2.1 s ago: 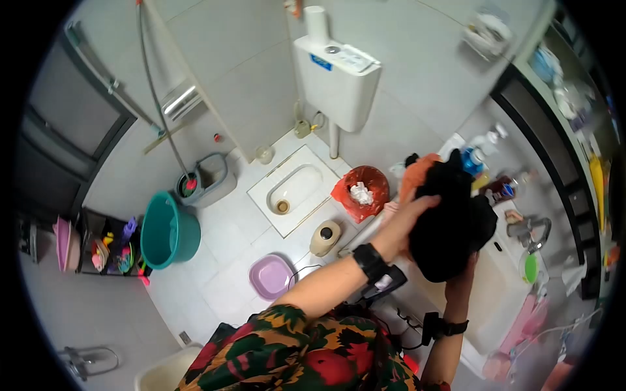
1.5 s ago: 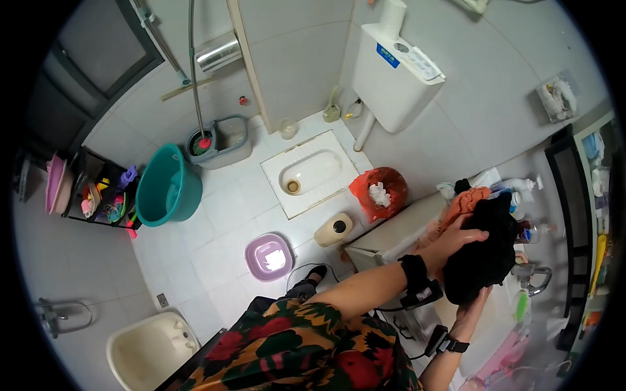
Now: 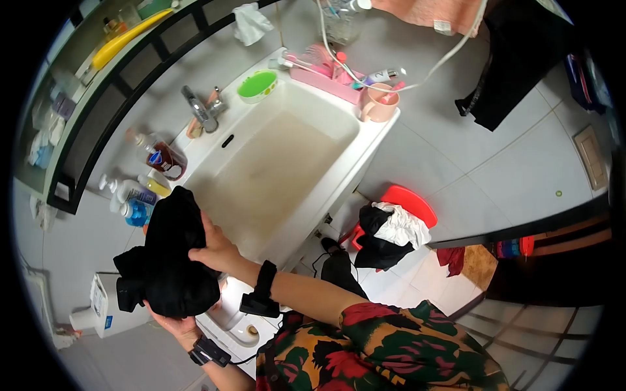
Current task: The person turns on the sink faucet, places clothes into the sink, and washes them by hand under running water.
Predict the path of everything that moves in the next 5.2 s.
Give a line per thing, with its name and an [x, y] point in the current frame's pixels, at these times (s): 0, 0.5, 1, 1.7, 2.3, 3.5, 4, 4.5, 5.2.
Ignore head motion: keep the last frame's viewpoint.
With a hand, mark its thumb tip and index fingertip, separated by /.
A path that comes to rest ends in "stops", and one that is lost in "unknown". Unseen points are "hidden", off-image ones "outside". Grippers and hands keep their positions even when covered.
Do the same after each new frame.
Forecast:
left hand: [144, 299]/[153, 277] [144, 299]/[154, 275] [144, 300]/[153, 275] [145, 301]/[155, 276] [146, 301]/[155, 276] [146, 304]/[153, 279] [148, 306]/[154, 282] [148, 310]/[151, 286] [149, 311]/[154, 283]
right hand: [193, 252]/[207, 208] [194, 253]/[207, 209] [195, 252]/[204, 208] [196, 252]/[201, 211] [196, 252]/[200, 211] [259, 255]/[261, 242] [297, 199]/[307, 189] [300, 191]/[309, 191] [301, 191]/[309, 192]

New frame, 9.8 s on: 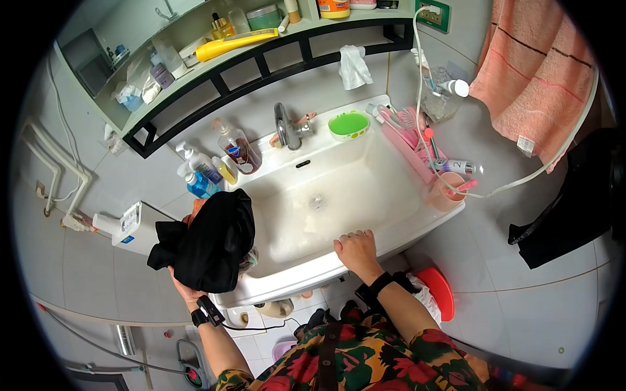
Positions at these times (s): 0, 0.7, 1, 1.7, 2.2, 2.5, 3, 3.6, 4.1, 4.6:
right hand: [339, 241]/[346, 245] [339, 241]/[346, 245] [339, 241]/[346, 244] [339, 240]/[346, 244] [339, 239]/[344, 242] [340, 241]/[346, 241] [314, 189]/[317, 172] [312, 129]/[314, 115] [310, 118]/[308, 112] [299, 153]/[299, 156]

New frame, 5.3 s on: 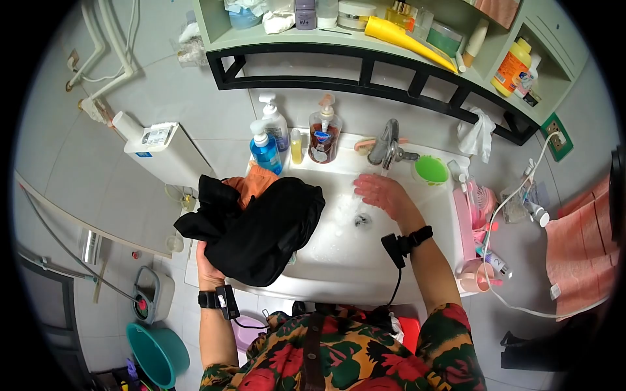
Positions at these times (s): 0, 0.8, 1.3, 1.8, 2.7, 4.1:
right hand: [379, 171]/[368, 172] [389, 174]/[375, 181] [389, 173]/[378, 175] [398, 191]/[391, 192] [391, 180]/[383, 178] [387, 199]/[389, 192]

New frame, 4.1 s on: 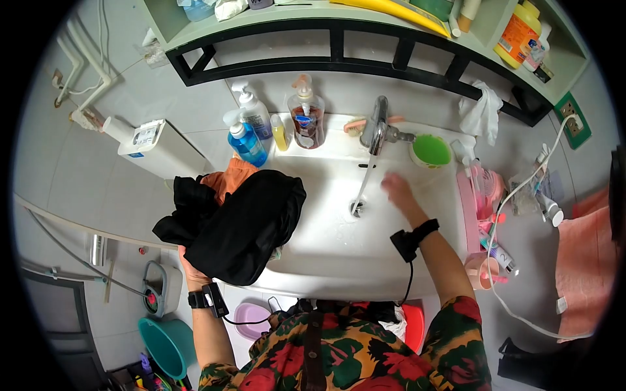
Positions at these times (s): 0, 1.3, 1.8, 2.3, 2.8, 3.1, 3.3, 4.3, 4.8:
black garment: [240, 225] [241, 226] [328, 211] [417, 220] stops
orange garment: [230, 179] [230, 179] [230, 179] [230, 179] [227, 207] [255, 221] [294, 218] [381, 188] [381, 188]
light peach-yellow garment: hidden hidden hidden hidden hidden [225, 166] [225, 168] [288, 162] [288, 162]
pale pink garment: hidden hidden hidden hidden hidden [239, 272] [262, 262] [329, 227] [324, 202]
pale floral garment: hidden hidden [264, 252] [264, 252] [264, 250] [293, 268] [325, 267] [363, 218] [370, 215]
left hand: [177, 235]/[198, 221] [184, 235]/[202, 223] [327, 244]/[293, 195] [252, 237]/[238, 218] [215, 219]/[211, 206] [240, 242]/[235, 219] [277, 233]/[271, 207] [334, 231]/[332, 208] [313, 195]/[320, 199]
right hand: [383, 185]/[385, 177] [353, 234]/[351, 225] [356, 239]/[348, 226] [376, 233]/[387, 218] [247, 233]/[267, 190] [283, 246]/[293, 212] [331, 237]/[332, 213] [376, 229]/[394, 204] [387, 221]/[400, 199]

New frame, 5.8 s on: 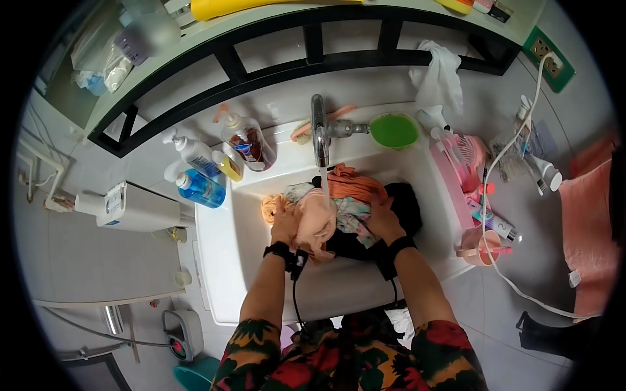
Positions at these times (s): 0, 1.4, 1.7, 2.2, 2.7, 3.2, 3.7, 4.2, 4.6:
light peach-yellow garment: [275, 208] [293, 281] [284, 289] [320, 283] [326, 267] [317, 237] [318, 235] [321, 257] [355, 231]
pale floral garment: [353, 218] [339, 263] stops
left hand: [303, 208]/[298, 203] [286, 226]/[294, 213] [337, 233]/[343, 220] [310, 234]/[304, 218] [327, 243]/[311, 205] [326, 233]/[314, 200] [329, 233]/[317, 198] [314, 225]/[310, 209] [320, 211]/[315, 181]
right hand: [371, 217]/[374, 192] [329, 250]/[321, 245] [335, 227]/[336, 207] [343, 209]/[339, 191] [333, 223]/[333, 196] [318, 212]/[322, 194] [323, 211]/[326, 200] [356, 217]/[362, 213] [378, 204]/[384, 197]

